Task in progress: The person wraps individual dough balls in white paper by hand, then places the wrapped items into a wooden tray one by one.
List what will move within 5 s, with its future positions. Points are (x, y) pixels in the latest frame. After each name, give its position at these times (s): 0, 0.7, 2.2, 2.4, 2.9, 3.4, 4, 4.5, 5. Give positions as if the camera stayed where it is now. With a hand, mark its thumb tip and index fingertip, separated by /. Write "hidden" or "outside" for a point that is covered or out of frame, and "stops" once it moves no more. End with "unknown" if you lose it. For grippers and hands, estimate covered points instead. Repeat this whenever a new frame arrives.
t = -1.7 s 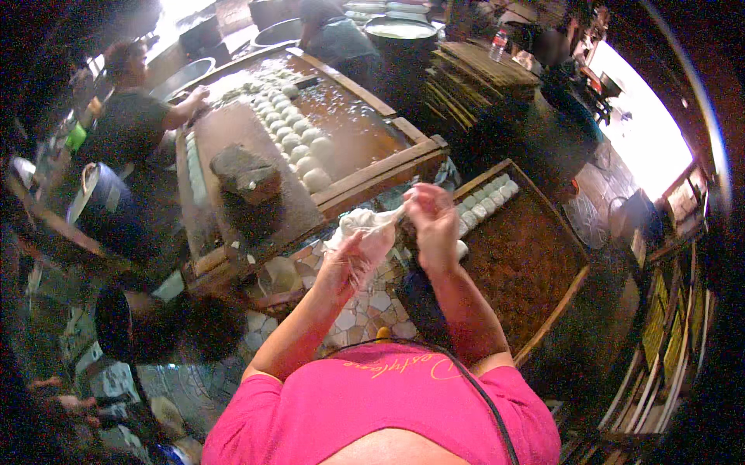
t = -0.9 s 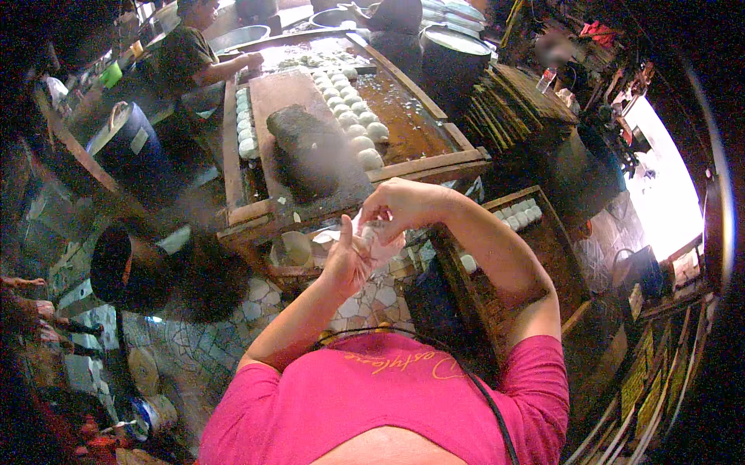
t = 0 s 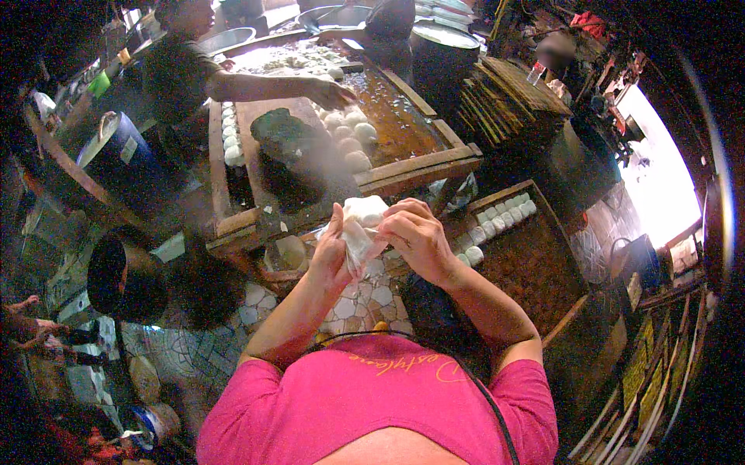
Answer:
bunch of white wrapping cloths: (362, 236) (376, 233) (389, 262) (397, 258) (305, 233) (183, 299) (182, 287) (193, 279) (414, 293)
white dough ball: (367, 213) (378, 224) (461, 264) (461, 261) hidden hidden hidden hidden hidden
white dough ball: (234, 157) (234, 157) (234, 157) (234, 157) (234, 157) (249, 155) (243, 170) (285, 173) (451, 277)
left hand: (333, 205)/(372, 205) (346, 209)/(380, 211) (373, 237)/(391, 245) (378, 233)/(396, 241) (263, 231)/(290, 221) (157, 314)/(171, 288) (154, 303)/(171, 276) (151, 275)/(205, 253) (384, 239)/(438, 249)
right hand: (385, 237)/(386, 230) (394, 151)/(390, 128) (488, 250)/(482, 250) (484, 248)/(486, 248) (457, 203)/(465, 191) (254, 153)/(245, 148) (244, 170)/(236, 161) (287, 206)/(296, 162) (458, 255)/(469, 245)

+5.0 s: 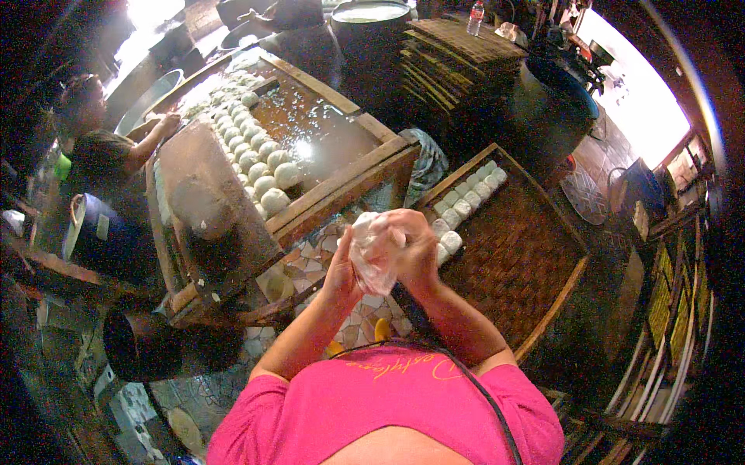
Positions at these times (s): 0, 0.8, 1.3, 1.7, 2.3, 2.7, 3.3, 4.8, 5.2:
bunch of white wrapping cloths: (372, 253) (303, 265) (289, 251) (303, 250) (300, 257) (322, 257) (318, 271) (189, 306) (154, 375)
white dough ball: (384, 236) (282, 245) (274, 231) (300, 231) (304, 236) (320, 239) (420, 240) hidden hidden
white dough ball: (157, 217) (157, 217) (157, 217) (157, 217) (157, 217) (157, 217) hidden hidden (183, 196)
left hand: (346, 231)/(377, 226) (274, 239)/(303, 227) (248, 229)/(283, 213) (268, 223)/(311, 212) (279, 233)/(310, 222) (292, 237)/(326, 229) (294, 253)/(321, 249) (159, 328)/(184, 300) (140, 396)/(145, 368)
right hand: (385, 225)/(389, 218) (279, 244)/(274, 232) (322, 288)/(308, 286) (331, 252)/(327, 243) (325, 216)/(320, 204) (351, 178)/(355, 184) (433, 231)/(420, 231) (328, 207)/(322, 200) (169, 216)/(168, 216)

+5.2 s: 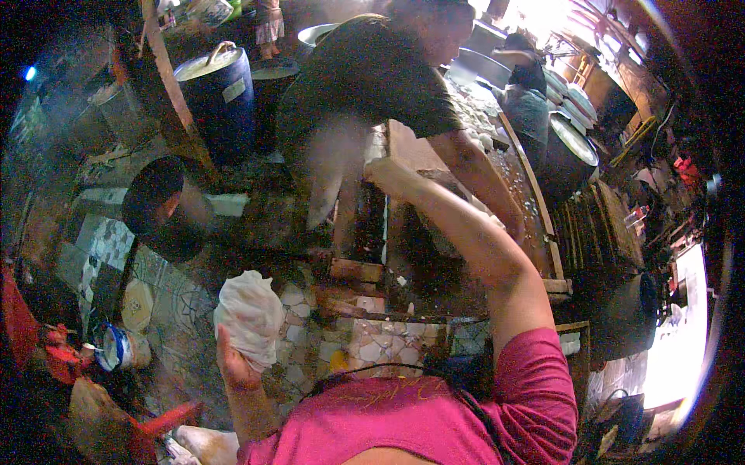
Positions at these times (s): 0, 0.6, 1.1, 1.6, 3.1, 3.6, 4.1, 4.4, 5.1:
bunch of white wrapping cloths: (249, 317) (228, 309) (424, 287) (535, 341) (512, 323) (505, 326) (514, 327) (510, 328) (484, 334)
white dough ball: (375, 170) (356, 164) (520, 303) (552, 375) (514, 307) (506, 304) (504, 300) (500, 303) (464, 328)
left hand: (214, 327)/(237, 299) (201, 312)/(222, 289) (396, 269)/(428, 266) (537, 328)/(540, 326) (524, 331)/(529, 310) (513, 298)/(521, 299) (501, 290)/(526, 298) (506, 304)/(512, 305) (486, 312)/(485, 312)
right hand: (365, 181)/(361, 178) (362, 171)/(362, 150) (537, 299)/(528, 293) (558, 371)/(557, 367) (538, 323)/(540, 317) (532, 325)/(536, 319) (532, 333)/(541, 323) (547, 313)/(552, 303) (488, 322)/(475, 320)

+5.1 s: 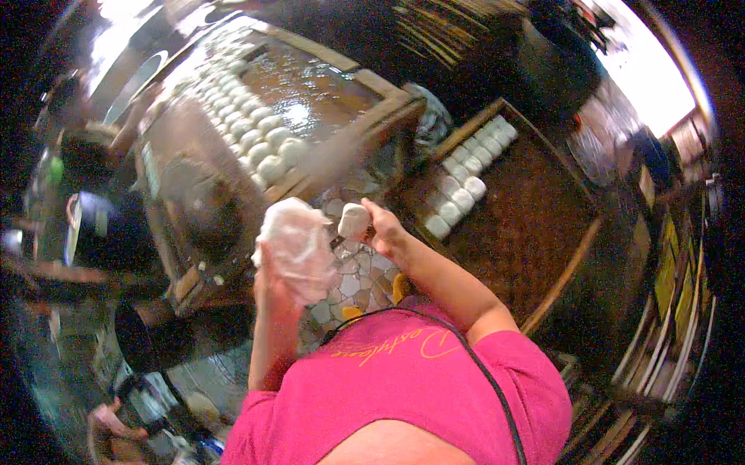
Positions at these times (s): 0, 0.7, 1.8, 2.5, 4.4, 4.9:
bunch of white wrapping cloths: (297, 249) (326, 227) (215, 264) (172, 367) (344, 273) (316, 251)
white dough ball: (354, 221) (486, 180) hidden hidden (501, 202) (501, 202)
white dough ball: hidden hidden hidden (165, 182) (335, 277) (306, 252)
left hand: (259, 239)/(288, 224) (284, 210)/(311, 204) (173, 290)/(195, 257) (163, 391)/(164, 365) (303, 235)/(365, 222) (339, 257)/(333, 216)
right hand: (364, 200)/(349, 210) (499, 171)/(494, 171) (421, 131)/(422, 116) (184, 178)/(175, 173) (352, 234)/(363, 222) (367, 220)/(370, 217)

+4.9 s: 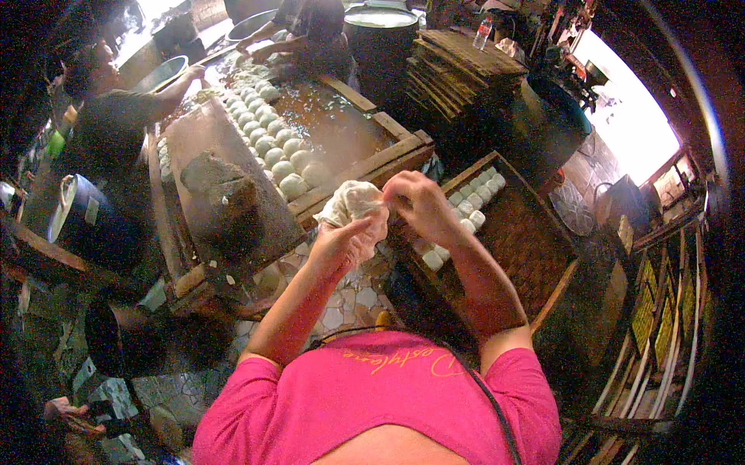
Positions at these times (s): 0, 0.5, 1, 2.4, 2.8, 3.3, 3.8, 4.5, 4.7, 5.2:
bunch of white wrapping cloths: (352, 219) (373, 232) (356, 212) (331, 233) (348, 228) (358, 225) (329, 224) (156, 345) (161, 378) (154, 339)
white dough ball: (362, 199) (374, 214) (359, 194) (384, 237) (470, 211) (480, 216) (485, 212) hidden hidden hidden
white dough ball: hidden hidden hidden hidden hidden hidden hidden (165, 181) (177, 175) (169, 150)
left hand: (370, 221)/(365, 196) (345, 198)/(387, 201) (326, 186)/(361, 179) (295, 221)/(323, 213) (320, 206)/(336, 204) (332, 201)/(346, 202) (288, 209)/(310, 202) (142, 368)/(150, 338) (150, 400)/(152, 374) (140, 363)/(147, 340)
right hand: (389, 199)/(391, 197) (386, 212)/(374, 197) (380, 272)/(381, 263) (392, 220)/(375, 224) (479, 209)/(472, 209) (489, 212)/(483, 214) (479, 218)/(494, 212) (171, 172)/(165, 173) (182, 174)/(175, 171) (166, 149)/(169, 137)

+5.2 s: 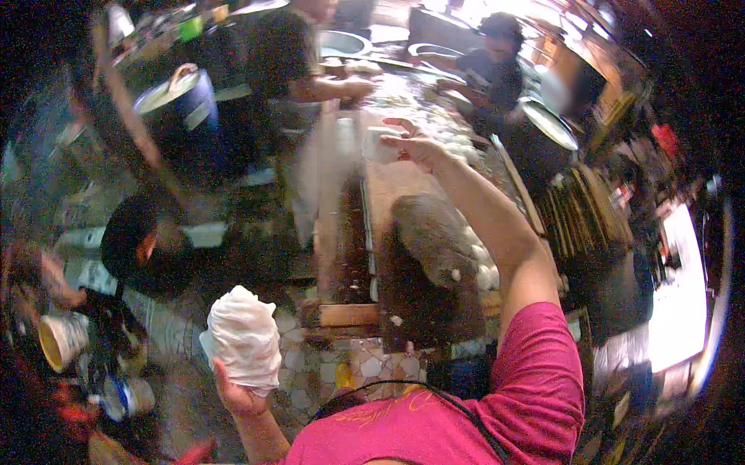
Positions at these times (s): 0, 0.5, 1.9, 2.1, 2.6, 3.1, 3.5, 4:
bunch of white wrapping cloths: (243, 339) (523, 332) (524, 356) (532, 342) (541, 355) (532, 352) stops
white dough ball: (382, 144) (567, 343) (539, 343) (544, 332) (549, 339) (541, 336) (540, 335) (538, 345)
left hand: (212, 360)/(227, 330) (513, 330)/(513, 320) (532, 322)/(542, 341) (536, 316)/(546, 326) (542, 319)/(555, 336) (534, 321)/(545, 331) (534, 320)/(542, 327) (528, 326)/(538, 336)
right hand: (386, 144)/(385, 129) (568, 340)/(571, 330) (551, 345)/(552, 339) (538, 365)/(546, 363) (554, 361)/(560, 357) (545, 360)/(552, 351) (547, 358)/(552, 358) (576, 295)/(580, 290)

